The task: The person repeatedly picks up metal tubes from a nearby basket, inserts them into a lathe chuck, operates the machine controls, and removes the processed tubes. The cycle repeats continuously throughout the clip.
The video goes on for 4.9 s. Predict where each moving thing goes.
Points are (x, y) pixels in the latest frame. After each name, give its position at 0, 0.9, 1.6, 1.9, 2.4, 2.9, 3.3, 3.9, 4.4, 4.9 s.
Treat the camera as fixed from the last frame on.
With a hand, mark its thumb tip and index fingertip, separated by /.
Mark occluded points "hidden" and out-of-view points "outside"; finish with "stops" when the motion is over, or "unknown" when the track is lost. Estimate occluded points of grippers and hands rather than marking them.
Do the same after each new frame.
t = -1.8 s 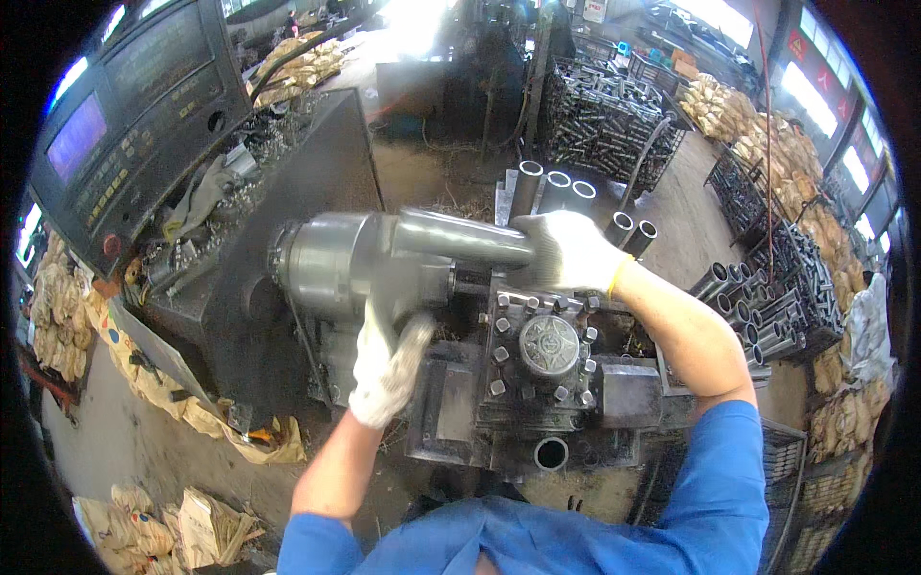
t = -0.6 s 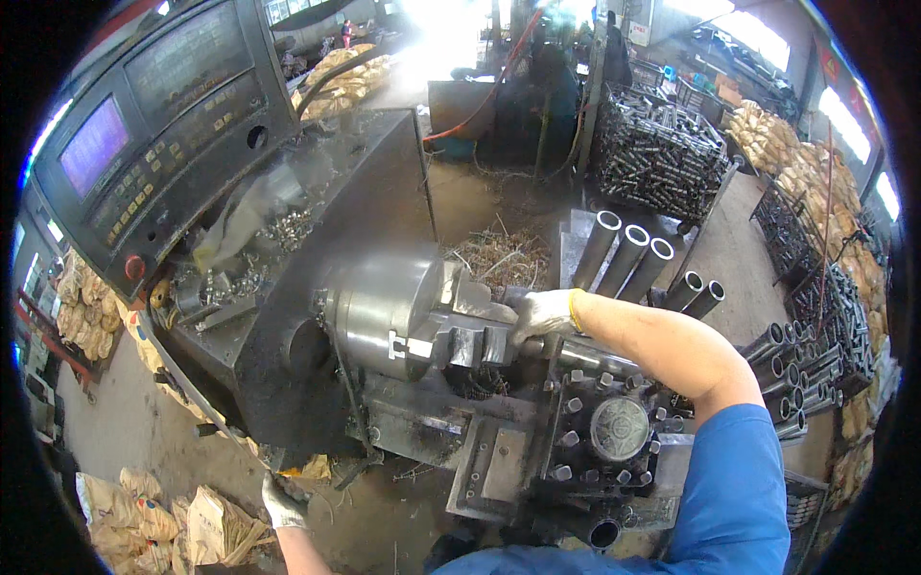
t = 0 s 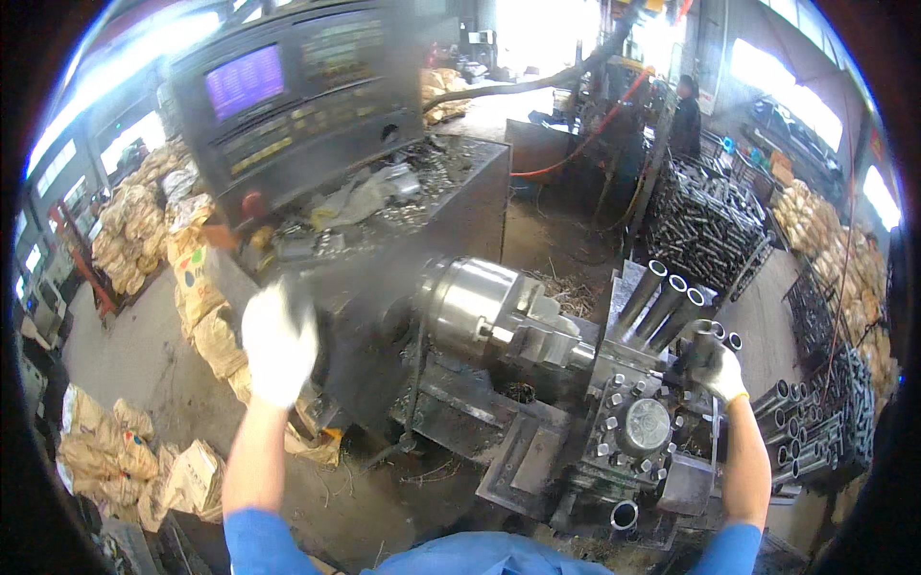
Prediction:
steel tube: (699, 354) outside outside hidden hidden hidden hidden hidden hidden hidden
left hand: (297, 304)/(284, 273) outside outside outside unknown
right hand: (687, 370)/(696, 345) outside/(658, 563) outside unknown

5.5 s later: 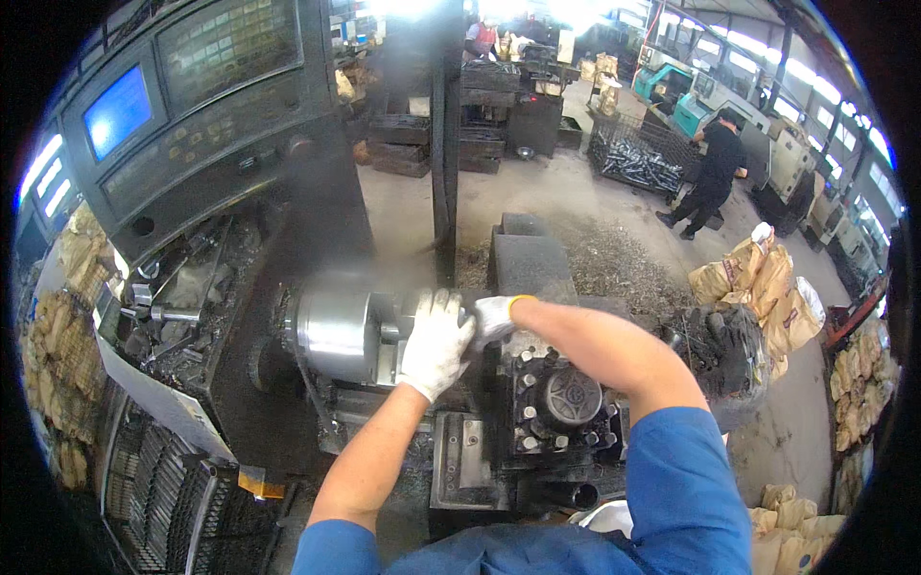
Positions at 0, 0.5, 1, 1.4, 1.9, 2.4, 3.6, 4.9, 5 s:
steel tube: (567, 494) (567, 494) (567, 494) (567, 494) (532, 326) (492, 334) (480, 339) hidden hidden
steel tube: (469, 322) (498, 332) (680, 493) hidden hidden hidden hidden hidden hidden
left hand: (470, 348)/(472, 315) (471, 355)/(473, 316) (470, 425)/(480, 393) (449, 399)/(452, 380) (364, 477)/(360, 466) (262, 505)/(274, 497) (270, 279)/(248, 234) outside outside
right hand: (480, 351)/(486, 335) (530, 345)/(536, 329) (665, 505)/(671, 500) (627, 499)/(637, 472) (581, 353)/(574, 320) (526, 351)/(523, 336) (612, 483)/(617, 470) (419, 516)/(418, 512) (390, 524)/(389, 522)

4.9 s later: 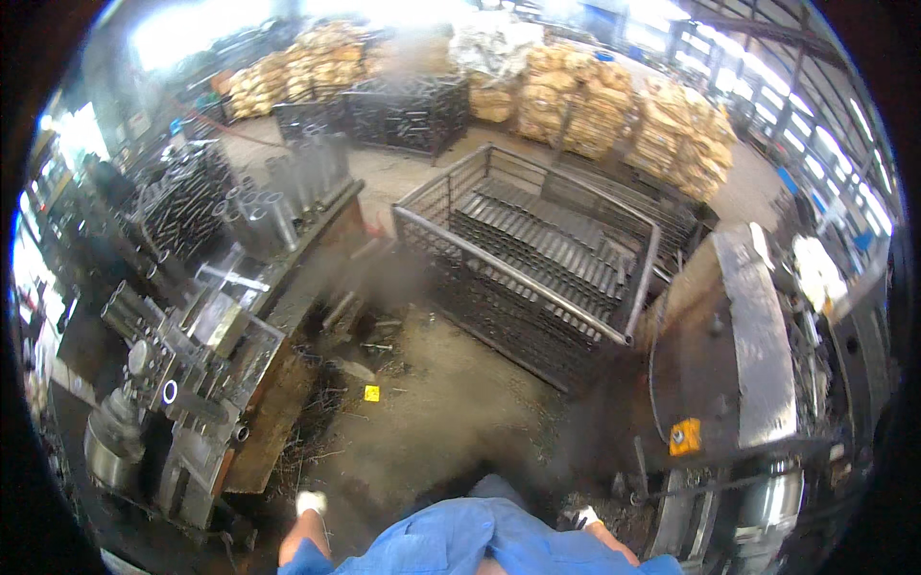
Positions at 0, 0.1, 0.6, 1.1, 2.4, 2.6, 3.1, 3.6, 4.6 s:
steel tube: hidden hidden hidden hidden (125, 393) (125, 393) (125, 393) (125, 393) (155, 386)
left hand: (323, 491)/(320, 497) (358, 515)/(352, 517) (375, 476)/(365, 482) (343, 549)/(346, 549) (282, 570)/(284, 571) (321, 557)/(324, 556) (351, 564)/(354, 565) (245, 512)/(252, 511) (160, 404)/(141, 388)
right hand: (562, 524)/(561, 522) (557, 499)/(556, 497) (534, 406)/(537, 407) (468, 400)/(470, 400) (137, 367)/(125, 361) (153, 411)/(143, 406) (135, 399)/(127, 395) (162, 354)/(158, 352) (175, 375)/(179, 383)

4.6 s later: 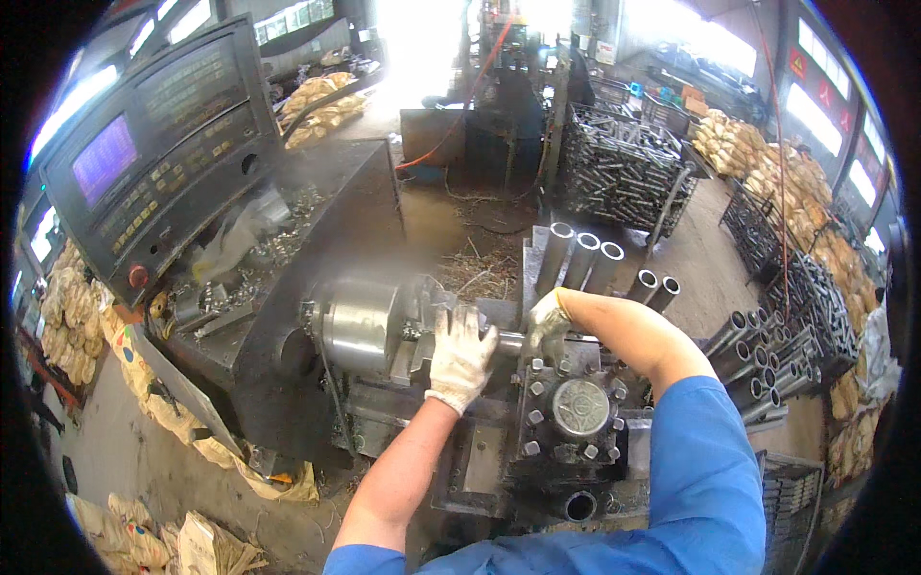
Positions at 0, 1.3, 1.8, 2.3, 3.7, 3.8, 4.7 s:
steel tube: (507, 342) (571, 354) (571, 354) (571, 354) (571, 354) (571, 354) (695, 495)
steel tube: (567, 505) (567, 505) (567, 505) (573, 484) (481, 323) (486, 343) (486, 343)
left hand: (489, 363)/(493, 327) (489, 345)/(489, 322) (509, 208)/(496, 193) (421, 424)/(417, 398) (254, 479)/(265, 487) (255, 488)/(266, 490) (174, 268)/(155, 230)
right hand: (531, 355)/(521, 359) (548, 316)/(549, 301) (674, 417)/(668, 393) (600, 502)/(595, 460) (493, 346)/(475, 308) (519, 346)/(503, 308) (677, 488)/(685, 482)

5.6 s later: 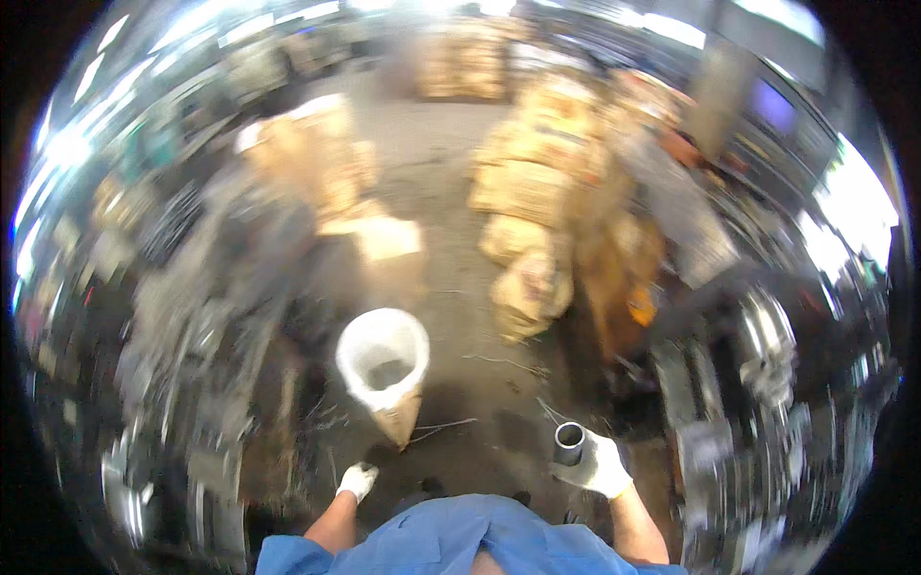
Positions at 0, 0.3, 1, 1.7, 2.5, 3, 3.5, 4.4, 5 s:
steel tube: (568, 444) (358, 416) (226, 397) (212, 385) (212, 385) (212, 385) (212, 385) (141, 382) (158, 408)
steel tube: hidden hidden (156, 410) (156, 410) (168, 400) (140, 315) (362, 339) hidden hidden
left hand: (377, 473)/(371, 467) (325, 530)/(326, 531) outside (166, 456)/(143, 445) (166, 423)/(145, 410) (159, 424)/(143, 417) (109, 400)/(103, 396) outside outside
right hand: (549, 470)/(564, 435) (370, 441)/(356, 406) (253, 389)/(234, 381) (170, 350)/(172, 345) (183, 387)/(186, 392) (161, 328)/(149, 311) (353, 326)/(369, 320) (158, 355)/(155, 352) (176, 396)/(168, 393)

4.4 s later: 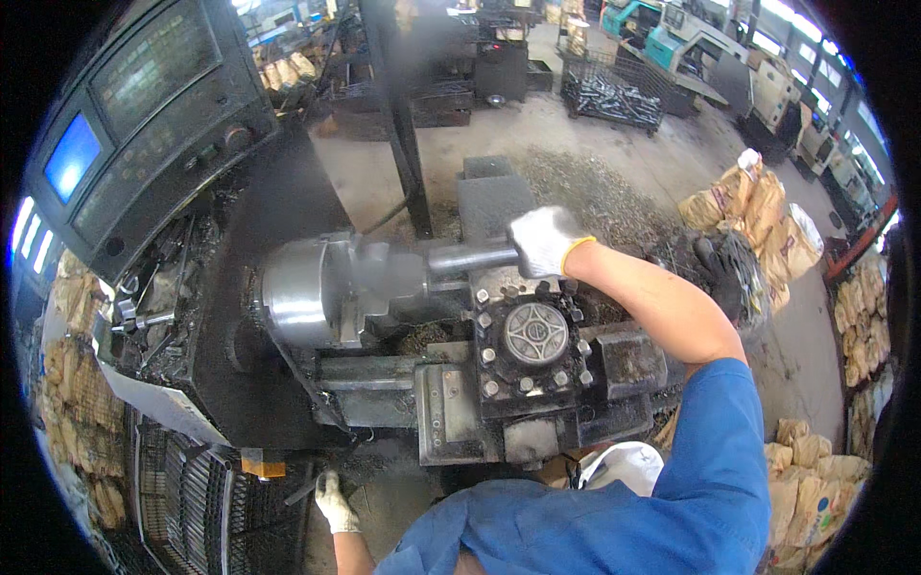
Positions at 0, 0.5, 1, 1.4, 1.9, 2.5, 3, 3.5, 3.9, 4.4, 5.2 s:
steel tube: (475, 257) (451, 281) (429, 286) (429, 286) (429, 286) hidden hidden hidden hidden hidden hidden
left hand: (329, 472)/(326, 466) (258, 486)/(272, 475) (267, 480)/(268, 475) (245, 431)/(218, 417) (214, 213)/(183, 171) outside outside outside outside outside unknown
right hand: (528, 261)/(528, 249) (483, 296)/(475, 267) (523, 254)/(520, 217) (681, 410)/(684, 404) (595, 479)/(589, 480) (486, 455)/(489, 456) (359, 518)/(359, 515) (347, 547)/(349, 543) outside outside outside

